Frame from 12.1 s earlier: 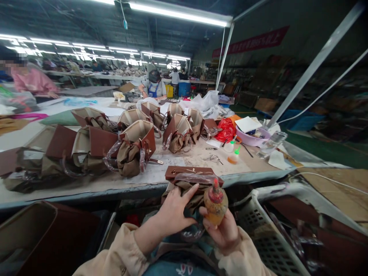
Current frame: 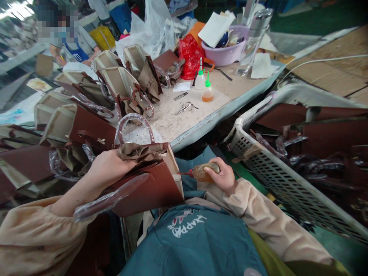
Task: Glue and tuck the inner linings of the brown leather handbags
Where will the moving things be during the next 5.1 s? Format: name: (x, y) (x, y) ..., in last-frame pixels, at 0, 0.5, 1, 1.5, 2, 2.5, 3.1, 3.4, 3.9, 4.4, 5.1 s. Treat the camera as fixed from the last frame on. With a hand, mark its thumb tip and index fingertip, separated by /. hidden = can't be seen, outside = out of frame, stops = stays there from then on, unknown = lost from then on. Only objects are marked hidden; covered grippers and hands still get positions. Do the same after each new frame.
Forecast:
brown leather handbag: (147, 180) (147, 182) (147, 184) (146, 184) (143, 174) (144, 175) (143, 174) (144, 174) (142, 178) (107, 112) (173, 142)
amber glue bottle with red nozzle: (205, 172) (204, 177) (204, 173) (204, 173) (203, 169) (204, 173) (204, 172) (201, 167) (214, 174) (249, 149) (222, 168)
left hand: (136, 160)/(130, 161) (135, 167)/(128, 166) (134, 170)/(129, 167) (133, 174)/(128, 165) (130, 170)/(124, 162) (131, 171)/(125, 162) (131, 170)/(125, 161) (132, 170)/(127, 162) (126, 173)/(126, 164) (128, 135)/(134, 135) (174, 164)/(176, 169)
right hand: (205, 168)/(208, 166) (205, 170)/(208, 169) (205, 169)/(208, 167) (205, 168)/(207, 166) (204, 165)/(206, 163) (205, 168)/(207, 167) (206, 166)/(208, 165) (203, 162)/(206, 161) (217, 165)/(213, 165) (246, 145)/(233, 137) (223, 153)/(207, 149)

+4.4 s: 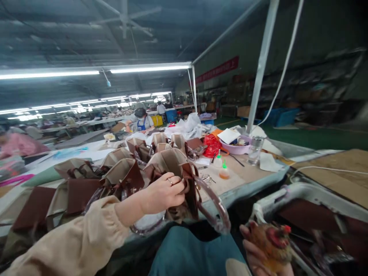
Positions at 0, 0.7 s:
brown leather handbag: (173, 180) (196, 211)
amber glue bottle with red nozzle: (270, 244) (245, 258)
left hand: (179, 198)/(180, 198) (194, 238)/(195, 245)
right hand: (266, 237)/(253, 223) (244, 237)/(230, 229)

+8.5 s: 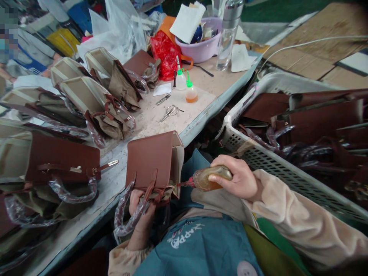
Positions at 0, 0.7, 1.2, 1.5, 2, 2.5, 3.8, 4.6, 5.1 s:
brown leather handbag: (154, 165) (154, 164) (155, 164) (155, 164) (155, 163) (154, 163) (153, 165) (137, 149) (125, 139)
amber glue bottle with red nozzle: (211, 178) (208, 156) (212, 162) (213, 153) (213, 150) (211, 156) (209, 163) (210, 146) (207, 131)
left hand: (152, 196)/(148, 198) (151, 194)/(148, 197) (151, 192)/(149, 193) (152, 191)/(149, 192) (152, 190)/(149, 191) (147, 189)/(146, 189) (147, 193)/(143, 193) unknown
right hand: (210, 176)/(212, 171) (207, 154)/(211, 150) (213, 159)/(215, 155) (214, 150)/(216, 147) (215, 147)/(217, 144) (212, 152)/(214, 150) (208, 155)/(211, 154) (211, 142)/(214, 139) (210, 125)/(213, 124)

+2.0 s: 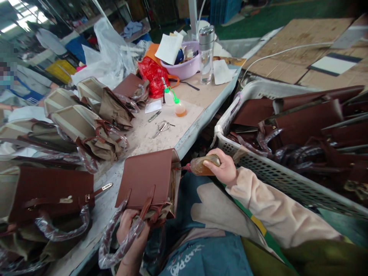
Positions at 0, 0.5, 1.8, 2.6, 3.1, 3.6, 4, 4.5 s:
brown leather handbag: (148, 184) (146, 184) (147, 186) (128, 173) (115, 164) (126, 176) (125, 178) (125, 179)
amber glue bottle with red nozzle: (204, 165) (203, 171) (200, 180) (200, 161) (195, 147) (187, 150) (180, 149) (179, 158)
right hand: (205, 162)/(208, 159) (203, 167)/(206, 164) (199, 173)/(202, 170) (201, 157)/(204, 154) (197, 141)/(200, 140) (189, 144)/(193, 143) (181, 142)/(186, 142) (179, 153)/(184, 151)

